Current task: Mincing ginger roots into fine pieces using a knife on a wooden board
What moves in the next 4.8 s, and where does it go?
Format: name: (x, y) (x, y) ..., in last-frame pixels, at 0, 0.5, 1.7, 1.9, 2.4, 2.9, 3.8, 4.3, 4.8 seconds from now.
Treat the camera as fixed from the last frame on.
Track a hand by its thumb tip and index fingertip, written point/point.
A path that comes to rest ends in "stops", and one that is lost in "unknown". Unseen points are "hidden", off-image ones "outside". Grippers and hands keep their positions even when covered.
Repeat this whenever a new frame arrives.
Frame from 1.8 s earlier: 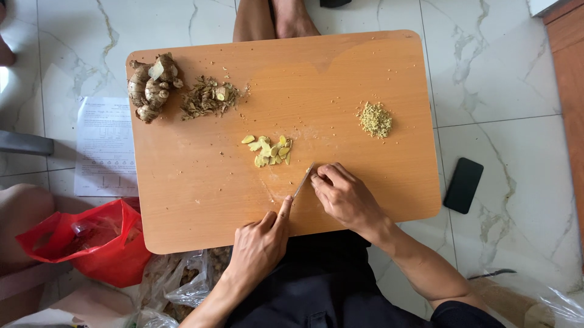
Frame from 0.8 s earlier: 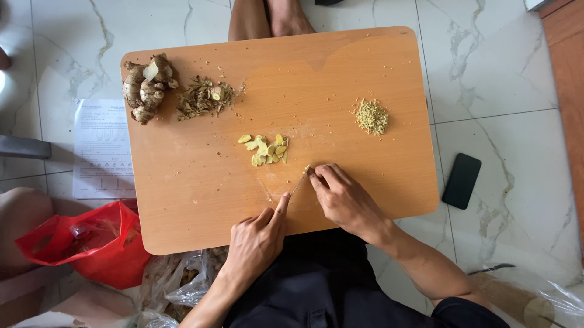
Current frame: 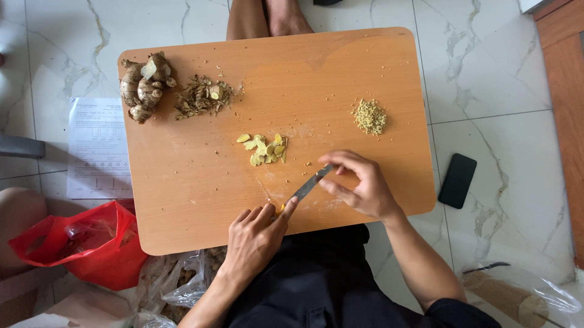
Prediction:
small knife with yellow handle: (299, 195) (279, 196) (264, 189) (264, 190) (264, 191) (273, 204) (254, 222) (247, 218) (225, 202)
pinch of minced ginger: (323, 170) (363, 116) hidden hidden hidden hidden hidden hidden hidden
left hand: (285, 217)/(294, 194) (270, 212)/(273, 199) (262, 209)/(263, 192) (262, 209)/(262, 193) (262, 213)/(261, 194) (263, 225)/(268, 204) (251, 247)/(246, 223) (247, 243)/(239, 219) (228, 225)/(218, 204)
right hand: (323, 183)/(321, 162) (370, 125)/(361, 113) (315, 162)/(314, 161) (311, 167)/(313, 160) (346, 139)/(343, 145) (369, 133)/(367, 125) (324, 177)/(326, 174) (318, 163)/(322, 166) (381, 114)/(382, 108)

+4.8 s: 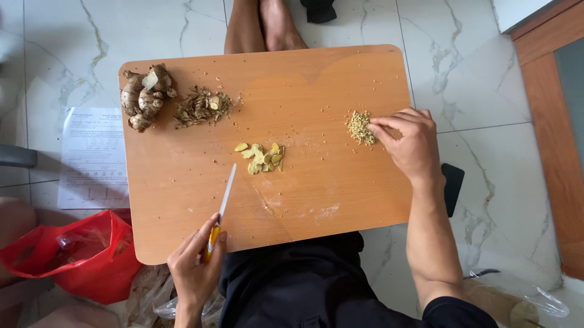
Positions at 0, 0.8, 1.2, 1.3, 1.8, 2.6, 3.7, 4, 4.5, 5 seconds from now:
small knife with yellow handle: (221, 212) (214, 205) (216, 206) (217, 205) (261, 205) (261, 191) (271, 198) (272, 205) (274, 210) (280, 203)
pile of ginger slices: (262, 158) (262, 158) (262, 158) (262, 158) (262, 158) (255, 149) (247, 140) stops
ginger slice cut into thin strips: hidden hidden hidden hidden (291, 139) (305, 169) (297, 172) stops
left hand: (223, 235)/(214, 215) (217, 227)/(206, 209) (220, 228)/(209, 210) (221, 227)/(210, 209) (252, 221)/(257, 205) (251, 205)/(257, 198) (263, 215)/(268, 202) (263, 225)/(269, 209) (266, 229)/(272, 211) (273, 222)/(276, 206)
right hand: (371, 127)/(372, 122) (321, 140)/(320, 141) (276, 160)/(268, 153) (268, 164)/(259, 155) (294, 143)/(294, 137) (311, 172)/(310, 171) (299, 177)/(297, 172) (299, 182)/(298, 177) stops

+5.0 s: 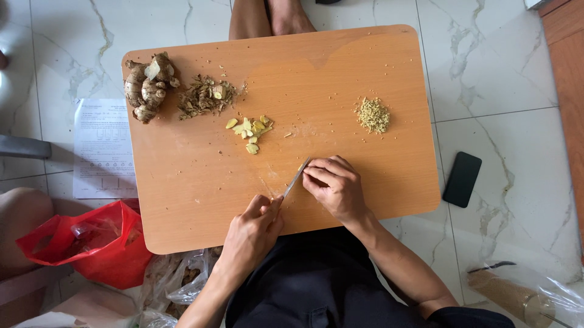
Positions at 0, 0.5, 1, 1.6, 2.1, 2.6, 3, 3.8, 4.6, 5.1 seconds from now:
left hand: (278, 214)/(281, 197) (276, 218)/(276, 204) (278, 216)/(280, 200) (277, 213)/(278, 201) (278, 215)/(279, 204) (280, 210)/(282, 199) (279, 218)/(279, 205) (280, 219)/(279, 207) (279, 221)/(278, 209) (285, 206)/(289, 196)

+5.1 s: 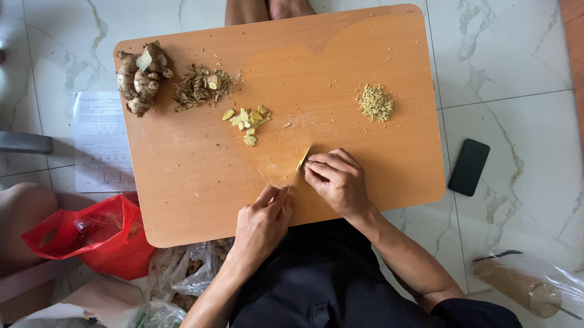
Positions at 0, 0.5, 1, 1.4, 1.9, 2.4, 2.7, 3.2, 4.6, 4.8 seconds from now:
small knife with yellow handle: (289, 185) (283, 199) (291, 185) (293, 185) (286, 199) (293, 186) (288, 197) (288, 198) (290, 190) (288, 197)
left hand: (285, 200)/(289, 189) (279, 215)/(278, 203) (286, 200)/(290, 189) (291, 200)/(293, 189) (282, 216)/(281, 205) (289, 203)/(290, 192) (286, 213)/(284, 202) (285, 214)/(284, 202) (286, 211)/(285, 194) (284, 214)/(285, 204)
right hand: (303, 163)/(305, 164) (306, 170)/(305, 165) (304, 170)/(306, 171) (305, 173)/(304, 170) (309, 180)/(309, 167) stops

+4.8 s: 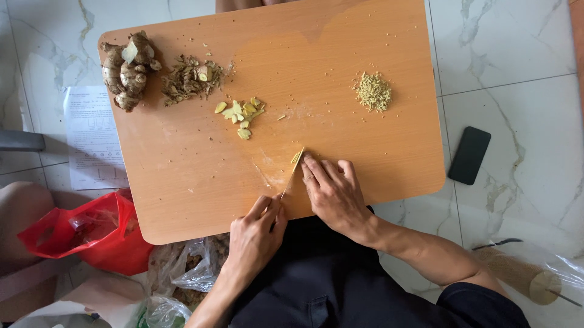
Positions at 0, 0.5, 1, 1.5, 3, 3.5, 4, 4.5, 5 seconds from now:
small knife with yellow handle: (284, 191) (283, 194) (283, 193) (282, 192) (239, 189) stops
ginger slice cut into thin strips: (297, 157) (297, 158) (298, 158) (299, 157) (291, 136) (288, 130) (289, 130) (282, 124) (285, 121)
left hand: (280, 209)/(281, 198) (279, 211)/(277, 199) (279, 212)/(277, 201) (270, 211)/(278, 192) (237, 204)/(238, 193) (235, 202)/(235, 192) (236, 203)/(236, 191) (235, 205)/(235, 193) (237, 206)/(227, 185)
right hand: (306, 177)/(306, 160) (307, 180)/(305, 163) (312, 181)/(306, 161) (321, 162)/(317, 155) (296, 160)/(295, 150) (294, 125)/(290, 126) (299, 137)/(304, 133) (280, 113)/(285, 112) (319, 160)/(316, 150)

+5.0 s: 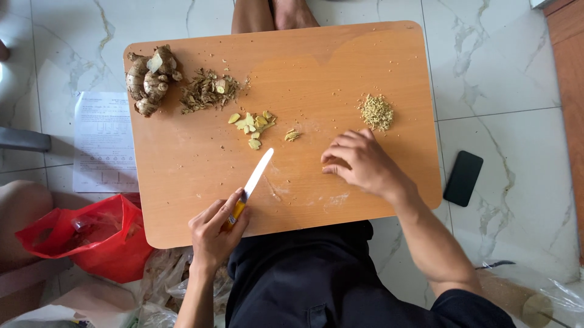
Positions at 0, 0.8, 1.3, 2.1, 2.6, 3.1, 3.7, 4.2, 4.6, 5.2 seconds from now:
small knife with yellow handle: (246, 192) (245, 193) (246, 194) (247, 195) (246, 192) (285, 191) (287, 194) (288, 194) (289, 189) (286, 196)
left hand: (247, 210)/(240, 189) (246, 212)/(239, 190) (248, 213)/(239, 192) (248, 214)/(241, 193) (246, 210)/(242, 192) (277, 213)/(280, 191) (279, 215)/(283, 193) (280, 214)/(283, 193) (283, 207)/(285, 188) (280, 214)/(281, 196)
right hand: (326, 171)/(323, 162) (338, 130)/(332, 142) (379, 102)/(379, 96) (299, 135)/(299, 133) (309, 146)/(305, 147) (308, 167)/(313, 165) stops

